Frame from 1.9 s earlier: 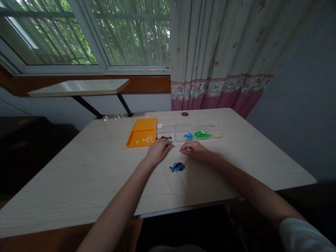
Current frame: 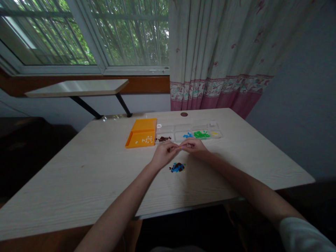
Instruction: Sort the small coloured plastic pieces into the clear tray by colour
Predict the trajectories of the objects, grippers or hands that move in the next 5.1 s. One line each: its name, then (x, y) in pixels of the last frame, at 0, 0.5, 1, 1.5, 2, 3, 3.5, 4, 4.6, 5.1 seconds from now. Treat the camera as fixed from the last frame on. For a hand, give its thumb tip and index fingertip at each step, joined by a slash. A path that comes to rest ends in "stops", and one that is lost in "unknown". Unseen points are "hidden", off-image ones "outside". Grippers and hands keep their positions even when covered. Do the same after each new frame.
small green plastic piece: (180, 146) (179, 148) (180, 148) (191, 136) (197, 132) hidden hidden hidden hidden hidden
small blue plastic piece: hidden hidden hidden hidden hidden hidden (179, 152) (183, 145) (190, 136) (192, 134)
left hand: (180, 149)/(179, 149) (179, 151)/(179, 151) (179, 151)/(179, 151) (175, 164)/(175, 165) (172, 156)/(172, 157) (174, 157)/(174, 158) (178, 151)/(179, 153) (177, 155)/(177, 156) (173, 163)/(176, 163) (173, 160)/(177, 161)
right hand: (180, 148)/(180, 147) (181, 150)/(181, 149) (181, 151)/(180, 150) (192, 138)/(191, 138) (200, 133)/(198, 133) (184, 152)/(181, 152) (181, 153)/(180, 152) (184, 145)/(184, 145) (191, 137)/(190, 136) (192, 135)/(193, 135)

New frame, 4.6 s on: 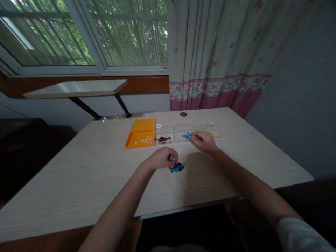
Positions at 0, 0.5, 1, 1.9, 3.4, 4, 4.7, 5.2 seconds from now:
small blue plastic piece: hidden hidden (179, 148) (185, 141) hidden hidden hidden hidden
left hand: (173, 163)/(176, 163) (173, 160)/(176, 161) (177, 149)/(178, 151) (177, 147)/(176, 148) (177, 153)/(177, 155) (179, 151)/(179, 151) stops
right hand: (190, 137)/(189, 136) (192, 134)/(192, 134) (182, 148)/(181, 147) (186, 141)/(185, 141) (188, 162)/(184, 164) (180, 151)/(179, 152) stops

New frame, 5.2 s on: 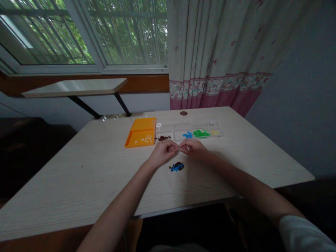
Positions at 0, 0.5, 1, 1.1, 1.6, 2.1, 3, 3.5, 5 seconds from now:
small green plastic piece: (180, 147) (186, 139) (198, 131) hidden hidden hidden hidden hidden hidden
small white plastic piece: hidden hidden hidden hidden hidden hidden (187, 154) (180, 144) (149, 135)
left hand: (177, 150)/(178, 150) (176, 149)/(177, 150) (175, 149)/(177, 150) (174, 149)/(176, 150) (173, 148)/(173, 150) (173, 149)/(173, 151) (173, 149)/(174, 151) (179, 147)/(179, 146) (149, 137)/(149, 136)
right hand: (180, 150)/(180, 148) (188, 140)/(187, 140) (200, 132)/(200, 132) (199, 134)/(198, 134) (185, 171)/(186, 166) (189, 156)/(191, 156) (193, 155)/(189, 155) (181, 145)/(180, 144) (185, 155)/(183, 156)

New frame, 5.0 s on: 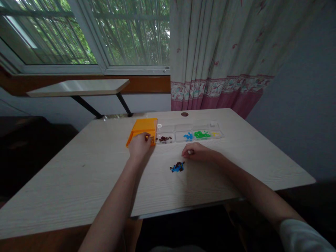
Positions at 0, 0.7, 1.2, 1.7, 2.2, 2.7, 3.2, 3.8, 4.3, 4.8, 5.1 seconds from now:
small yellow plastic piece: hidden (180, 147) (180, 147) (188, 139) (194, 134) (213, 128) hidden hidden hidden hidden hidden
small brown plastic piece: hidden hidden hidden hidden hidden hidden (183, 158) (181, 145) (181, 146) (178, 142) (167, 134)
left hand: (150, 137)/(150, 137) (182, 150)/(181, 151) (181, 149)/(180, 150) (180, 162)/(180, 162) (179, 162)/(181, 162) (179, 163)/(181, 161) (182, 159)/(184, 160) (179, 146)/(180, 148) (179, 149)/(179, 146) (176, 145)/(177, 142) (166, 137)/(165, 135)
right hand: (186, 156)/(183, 157) (181, 149)/(180, 148) (182, 149)/(181, 148) (190, 139)/(189, 139) (196, 135)/(194, 135) (216, 129)/(214, 128) (186, 149)/(185, 151) (183, 148)/(182, 145) (183, 148)/(181, 145) (186, 163)/(185, 162) (187, 161)/(184, 162)

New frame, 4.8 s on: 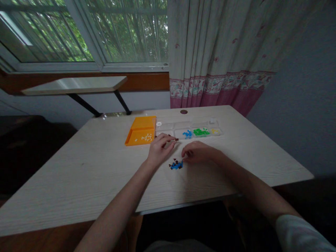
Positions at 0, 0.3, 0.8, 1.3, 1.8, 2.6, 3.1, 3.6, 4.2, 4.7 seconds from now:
small brown plastic piece: (177, 139) (165, 132) hidden hidden hidden hidden hidden hidden hidden hidden
small brown plastic piece: hidden (183, 159) (179, 149) (180, 146) (172, 136) (161, 132) hidden hidden hidden hidden
small blue plastic piece: hidden hidden hidden hidden hidden (181, 154) (180, 146) (179, 146) (191, 133) (192, 131)
left hand: (175, 142)/(176, 139) (164, 135)/(164, 133) (171, 141)/(172, 139) (179, 148)/(180, 146) (171, 139)/(172, 137) (161, 134)/(159, 132) (178, 149)/(179, 148) (178, 147)/(178, 147) (174, 160)/(176, 160) (175, 160)/(177, 159)
right hand: (185, 161)/(184, 159) (186, 158)/(183, 159) (179, 150)/(180, 150) (179, 147)/(181, 147) (185, 162)/(181, 160) (183, 155)/(182, 155) (181, 147)/(181, 147) (181, 147)/(181, 146) (191, 135)/(189, 133) (193, 132)/(192, 132)

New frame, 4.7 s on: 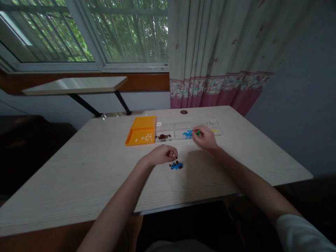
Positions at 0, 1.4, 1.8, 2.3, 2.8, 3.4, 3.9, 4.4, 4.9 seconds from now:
small brown plastic piece: (176, 158) (180, 143) (178, 141) (172, 137) (160, 134) hidden hidden hidden hidden
small blue plastic piece: hidden hidden hidden (179, 164) (177, 157) (178, 146) (179, 144) (188, 134) (189, 132)
left hand: (175, 160)/(177, 160) (178, 145)/(179, 145) (176, 144)/(177, 143) (171, 138)/(171, 138) (158, 134)/(157, 135) (178, 148)/(178, 145) (177, 146)/(177, 144) (179, 160)/(175, 158) (177, 155)/(175, 156)
right hand: (193, 133)/(192, 132) (182, 145)/(181, 144) (181, 147)/(181, 143) (181, 168)/(179, 165) (179, 158)/(179, 156) (179, 144)/(181, 147) (180, 146)/(180, 143) (189, 135)/(188, 133) (191, 134)/(190, 131)

